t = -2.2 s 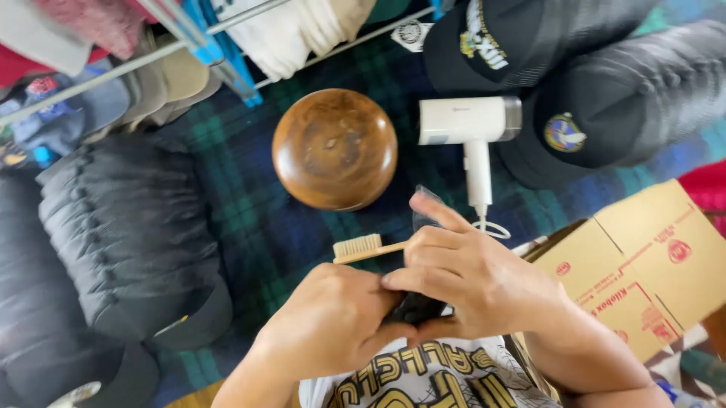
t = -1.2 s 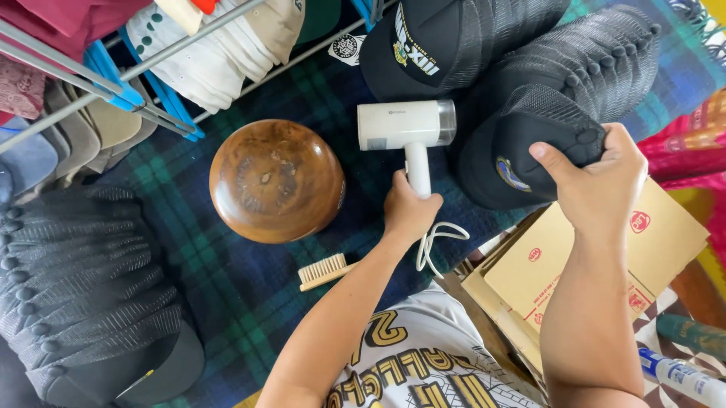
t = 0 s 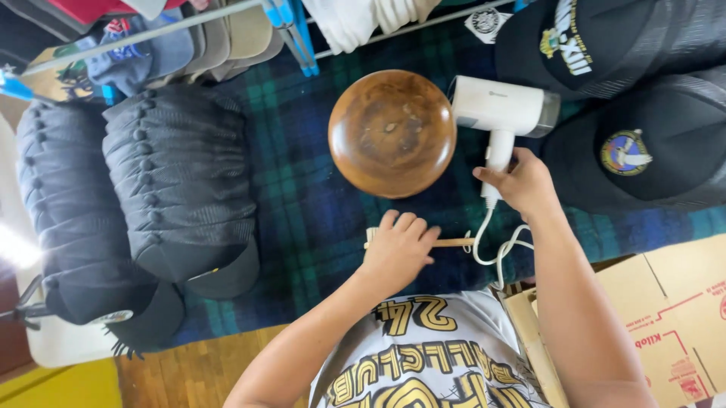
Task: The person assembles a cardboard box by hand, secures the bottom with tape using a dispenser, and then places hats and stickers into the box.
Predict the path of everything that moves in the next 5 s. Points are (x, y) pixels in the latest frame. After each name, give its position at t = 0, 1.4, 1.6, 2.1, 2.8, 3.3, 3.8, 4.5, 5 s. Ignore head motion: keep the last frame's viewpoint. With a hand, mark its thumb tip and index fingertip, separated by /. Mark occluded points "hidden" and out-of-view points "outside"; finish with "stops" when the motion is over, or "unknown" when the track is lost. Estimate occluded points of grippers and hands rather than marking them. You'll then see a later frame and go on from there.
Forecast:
white handheld steamer: (503, 117) outside outside (624, 274) (592, 262) stops
wooden brush: (420, 240) (336, 221) (324, 219) (335, 226) (337, 225) (338, 223) (301, 207) (273, 214) (273, 214)
rounded wooden hat block: (392, 134) (392, 134) (392, 134) (392, 134) (392, 134) (392, 134) (392, 134) (369, 134) (274, 105)
left hand: (427, 260)/(435, 231) (328, 239)/(337, 209) (330, 229)/(321, 206) (329, 233)/(338, 210) (330, 237)/(341, 208) (348, 238)/(336, 209) (312, 238)/(314, 211) (308, 203)/(299, 121) (185, 96)/(216, 65)
right hand: (478, 171)/(509, 155) (685, 325)/(715, 302) (665, 334)/(697, 327) (588, 290)/(598, 285) (556, 259)/(572, 268) (589, 264)/(606, 270) (474, 202)/(502, 159) (441, 119)/(418, 83) (309, 132)/(339, 84)

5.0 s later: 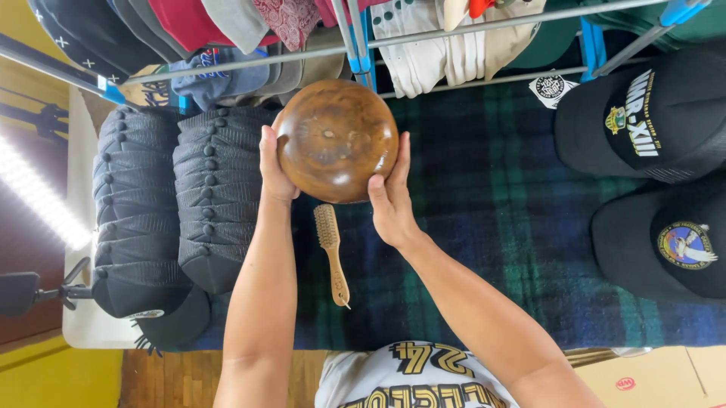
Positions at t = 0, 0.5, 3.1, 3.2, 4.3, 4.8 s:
rounded wooden hat block: (337, 141) (336, 142) (312, 134) stops
LBC cardboard box: (658, 380) (658, 380) outside outside outside outside
left hand: (261, 125)/(293, 100) (247, 162)/(268, 137) (410, 275)/(390, 234) (412, 275)/(391, 235) (421, 278)/(399, 236) (415, 283)/(404, 240)
right hand: (372, 177)/(405, 134) (368, 180)/(403, 139) outside outside outside outside

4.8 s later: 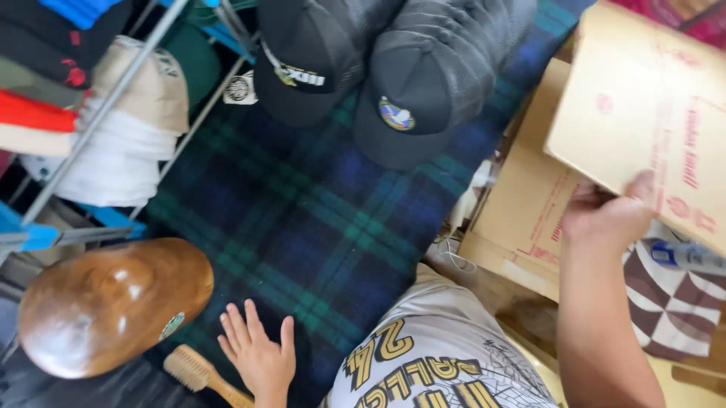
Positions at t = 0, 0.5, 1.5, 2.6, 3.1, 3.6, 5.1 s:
LBC cardboard box: (647, 125) (559, 170) (321, 205) (369, 186) (364, 185) (358, 178) (252, 333)
left hand: (289, 319)/(247, 301) (283, 321)/(252, 304) (262, 402)/(209, 388) (367, 326)/(349, 280) (357, 322)/(343, 285) (340, 317)/(330, 291) outside
right hand: (646, 170)/(653, 148) (635, 262)/(616, 169) (477, 168)/(472, 134) (572, 267)/(530, 184) (466, 270)/(462, 239) (457, 250)/(477, 237) unknown

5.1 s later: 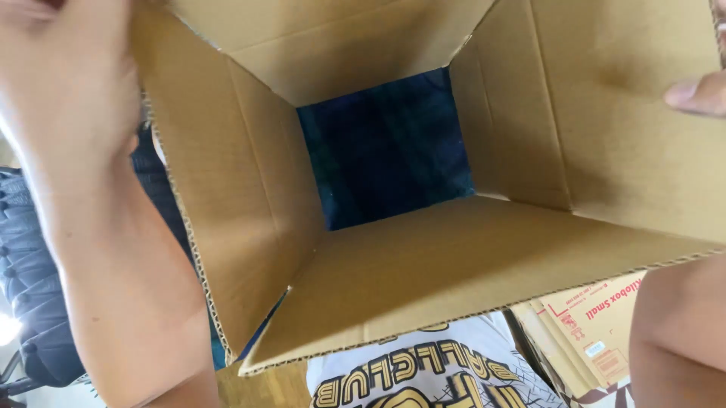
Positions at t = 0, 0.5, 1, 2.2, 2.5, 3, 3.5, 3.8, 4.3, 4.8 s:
LBC cardboard box: (420, 181) (421, 162) (435, 163) (390, 154) (393, 155) (403, 151) (412, 150) (407, 151) stops
left hand: outside/(74, 22) (163, 40)/(191, 55) (264, 89)/(248, 105) (247, 406)/(333, 295) (275, 316)/(309, 297) (302, 207)/(245, 149) (311, 203)/(241, 133) (316, 196)/(256, 136) (300, 189)/(253, 158) (268, 170)/(237, 148)

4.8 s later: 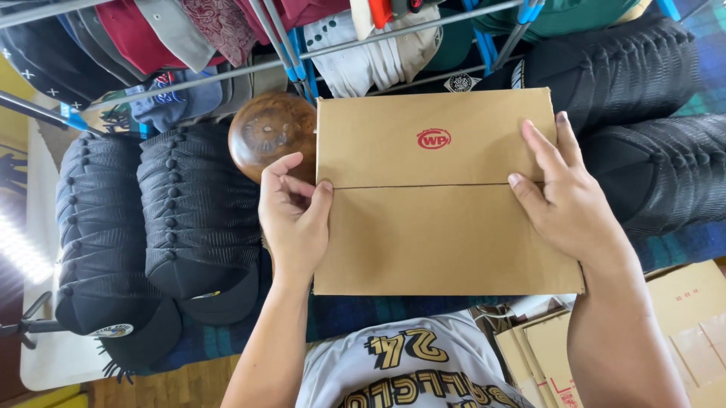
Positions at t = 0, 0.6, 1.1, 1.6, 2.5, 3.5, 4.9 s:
LBC cardboard box: (440, 190) (433, 190) (462, 199) (439, 211) (431, 196) (430, 192) hidden
left hand: (322, 183)/(302, 160) (327, 166)/(338, 125) (374, 104)/(398, 56) (448, 89)/(412, 76) (434, 67)/(402, 79) (439, 328)/(452, 221) unknown
right hand: (514, 179)/(527, 125) (518, 166)/(535, 126) (562, 228)/(638, 182) (484, 335)/(553, 251) (455, 311)/(486, 243) (459, 318)/(454, 225) outside

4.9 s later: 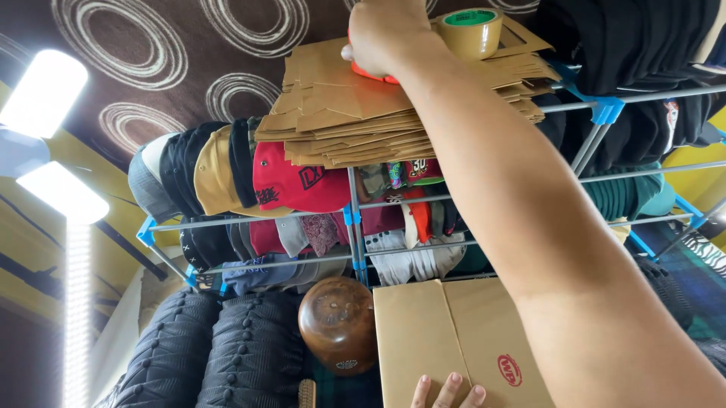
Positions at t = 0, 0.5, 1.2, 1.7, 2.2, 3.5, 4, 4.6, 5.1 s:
LBC cardboard box: hidden (462, 345) (488, 385) (484, 377) (485, 378) (502, 377) (496, 382) (488, 390) (496, 397)
red tape dispenser: (374, 71) (370, 37) (602, 227) (533, 345) (516, 376) (636, 368) (570, 361) (539, 350) (513, 373)
right hand: (345, 53)/(376, 49) (380, 19)/(379, 32) (640, 255)/(600, 207) (539, 388)/(539, 373) outside/(528, 395) (616, 403)/(624, 392) outside (537, 406)/(561, 395) outside

